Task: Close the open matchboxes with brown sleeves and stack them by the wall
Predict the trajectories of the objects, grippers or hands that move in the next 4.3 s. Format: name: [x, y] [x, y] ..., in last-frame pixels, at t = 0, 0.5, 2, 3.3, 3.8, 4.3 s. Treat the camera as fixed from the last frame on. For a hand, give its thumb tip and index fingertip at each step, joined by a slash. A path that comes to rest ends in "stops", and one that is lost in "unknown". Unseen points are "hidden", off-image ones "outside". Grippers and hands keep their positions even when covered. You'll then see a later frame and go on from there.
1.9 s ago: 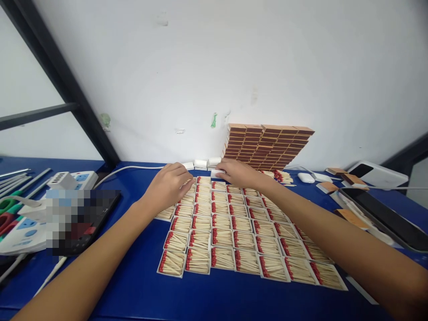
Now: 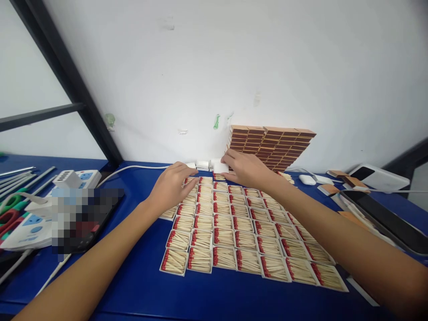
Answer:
white matchbox tray: [220, 167] [203, 172] [189, 164] stops
left hand: [198, 178]/[199, 176] [201, 174]/[200, 176] [190, 167]/[192, 164] [192, 181]/[190, 183] stops
right hand: [223, 174]/[224, 165] [211, 177]/[208, 171] [220, 175]/[221, 177] [216, 175]/[219, 175] [216, 176]/[214, 176] [205, 177]/[209, 179]

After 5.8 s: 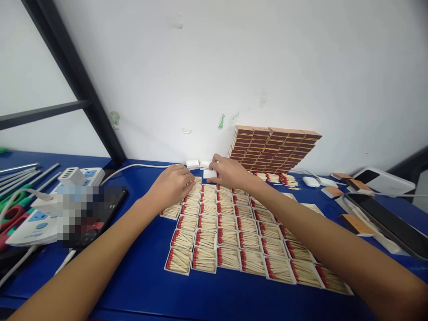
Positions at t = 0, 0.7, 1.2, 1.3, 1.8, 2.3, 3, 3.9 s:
white matchbox tray: [209, 174] [209, 167] [199, 171] [198, 168] [194, 170] [194, 171] [195, 171] [198, 171]
left hand: [195, 181]/[192, 184] [194, 180]/[194, 179] [199, 173]/[198, 172] [196, 173]/[195, 172] [191, 173]/[193, 171] [192, 174]/[194, 173] [193, 175]/[195, 174] [195, 175]/[198, 177]
right hand: [208, 180]/[212, 172] [208, 172]/[210, 163] [200, 176]/[200, 168] [204, 170]/[205, 164] [209, 181]/[209, 178] [211, 175]/[212, 176] [208, 175]/[213, 174] [204, 177]/[200, 175]

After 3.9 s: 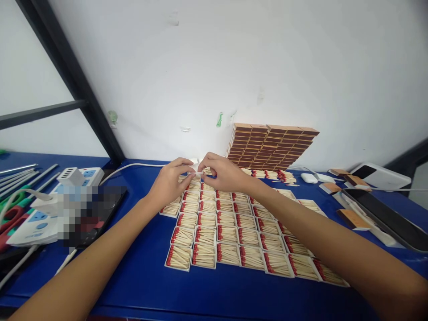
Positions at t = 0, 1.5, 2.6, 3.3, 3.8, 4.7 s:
white matchbox tray: [197, 169] [203, 161] hidden hidden hidden hidden
white matchbox tray: [195, 179] [195, 179] [193, 170] [192, 166] [198, 159] [189, 158]
left hand: [194, 173]/[197, 175] [183, 176]/[183, 177] [183, 175]/[183, 177] [184, 176]/[182, 178] [194, 182]/[192, 182] [179, 173]/[176, 173]
right hand: [203, 175]/[198, 174] [203, 163]/[202, 166] [195, 173]/[195, 167] [194, 172]/[195, 166] [200, 164]/[198, 160] [191, 159]/[191, 161]

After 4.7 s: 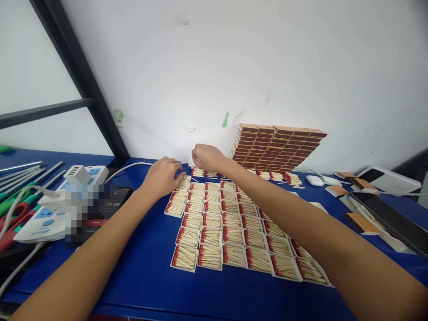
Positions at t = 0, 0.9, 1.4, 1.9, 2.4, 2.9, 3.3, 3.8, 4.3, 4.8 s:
white matchbox tray: [185, 178] [185, 178] [183, 174] [184, 171] [186, 171] [191, 163] [224, 162] [269, 171] [272, 168] [272, 169]
left hand: [184, 172]/[180, 173] [178, 173]/[178, 180] [173, 172]/[179, 173] [178, 170]/[182, 163] [183, 166]/[186, 164] [184, 166]/[186, 163] [188, 178]/[185, 166] [185, 176]/[181, 168] [189, 176]/[186, 167] [189, 176]/[188, 166]
right hand: [196, 158]/[196, 161] [197, 171]/[197, 172] [185, 179]/[190, 178] [189, 166]/[188, 165] [188, 176]/[189, 170] [193, 168]/[194, 160] [225, 168]/[226, 159] [269, 174]/[268, 167] [273, 173]/[273, 166] [274, 173]/[274, 165]

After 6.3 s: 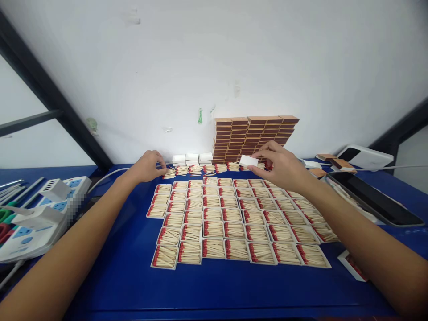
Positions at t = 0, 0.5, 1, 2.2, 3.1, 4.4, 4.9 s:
white matchbox tray: [249, 161] [249, 162] [249, 161] [215, 160] [204, 155] stops
white matchbox tray: [210, 181] [210, 181] [210, 181] [210, 181] [210, 181] [210, 182] [208, 172]
left hand: [168, 169]/[165, 171] [172, 172]/[171, 167] [173, 178]/[169, 171] [171, 176]/[169, 170] [167, 168]/[168, 166] stops
right hand: [248, 166]/[250, 159] [250, 166]/[251, 158] [250, 165]/[251, 159] [215, 164]/[218, 166] [205, 158]/[207, 157] [207, 183]/[207, 182] [206, 170]/[206, 168]

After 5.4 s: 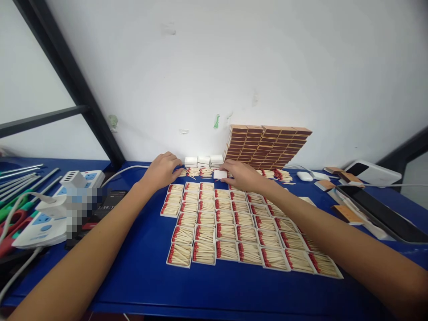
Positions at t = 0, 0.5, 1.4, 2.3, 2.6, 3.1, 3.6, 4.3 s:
white matchbox tray: [220, 175] [220, 172] [226, 162] [202, 159] stops
white matchbox tray: [207, 186] [207, 186] [207, 186] [207, 186] [207, 186] [207, 186] [207, 178] [206, 173]
left hand: [182, 169]/[182, 168] [219, 182]/[213, 170] [220, 181]/[215, 167] [181, 167]/[174, 156] [182, 169]/[176, 159] [186, 169]/[180, 160] [187, 170]/[183, 161] [200, 186]/[197, 176]
right hand: [222, 179]/[220, 172] [223, 177]/[219, 169] [228, 171]/[226, 161] [201, 160]/[203, 160] [204, 180]/[204, 184] [205, 188]/[204, 185] [203, 173]/[204, 172] [206, 179]/[201, 171]

